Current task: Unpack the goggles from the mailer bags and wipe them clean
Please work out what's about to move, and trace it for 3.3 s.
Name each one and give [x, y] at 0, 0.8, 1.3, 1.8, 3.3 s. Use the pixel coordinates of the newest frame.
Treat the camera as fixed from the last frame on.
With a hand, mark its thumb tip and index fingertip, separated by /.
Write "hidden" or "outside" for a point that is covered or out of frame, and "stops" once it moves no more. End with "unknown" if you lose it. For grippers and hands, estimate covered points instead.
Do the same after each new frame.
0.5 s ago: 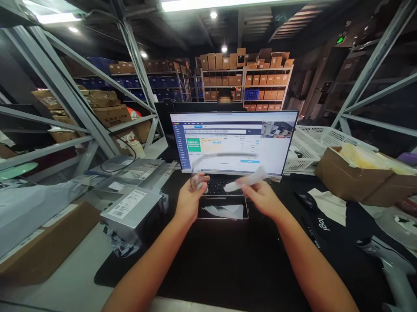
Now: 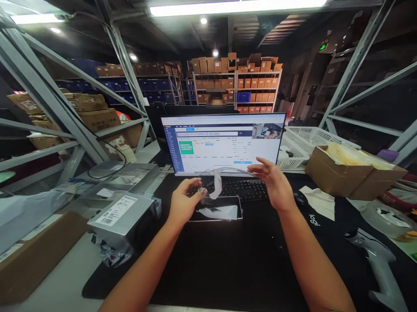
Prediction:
clear goggles: [218, 179] [194, 170] [204, 185] [202, 190] [214, 213]
translucent white plastic sleeve: [220, 212] [220, 212] [230, 184] [211, 186] [220, 196]
left hand: [206, 189]/[201, 181] [193, 181]/[189, 175] [198, 187]/[209, 182] [193, 192]/[202, 186] [214, 217]/[214, 199]
right hand: [265, 167]/[252, 162] [215, 211]/[215, 219] [246, 173]/[244, 177] [222, 197]/[227, 206] [232, 183]/[242, 191]

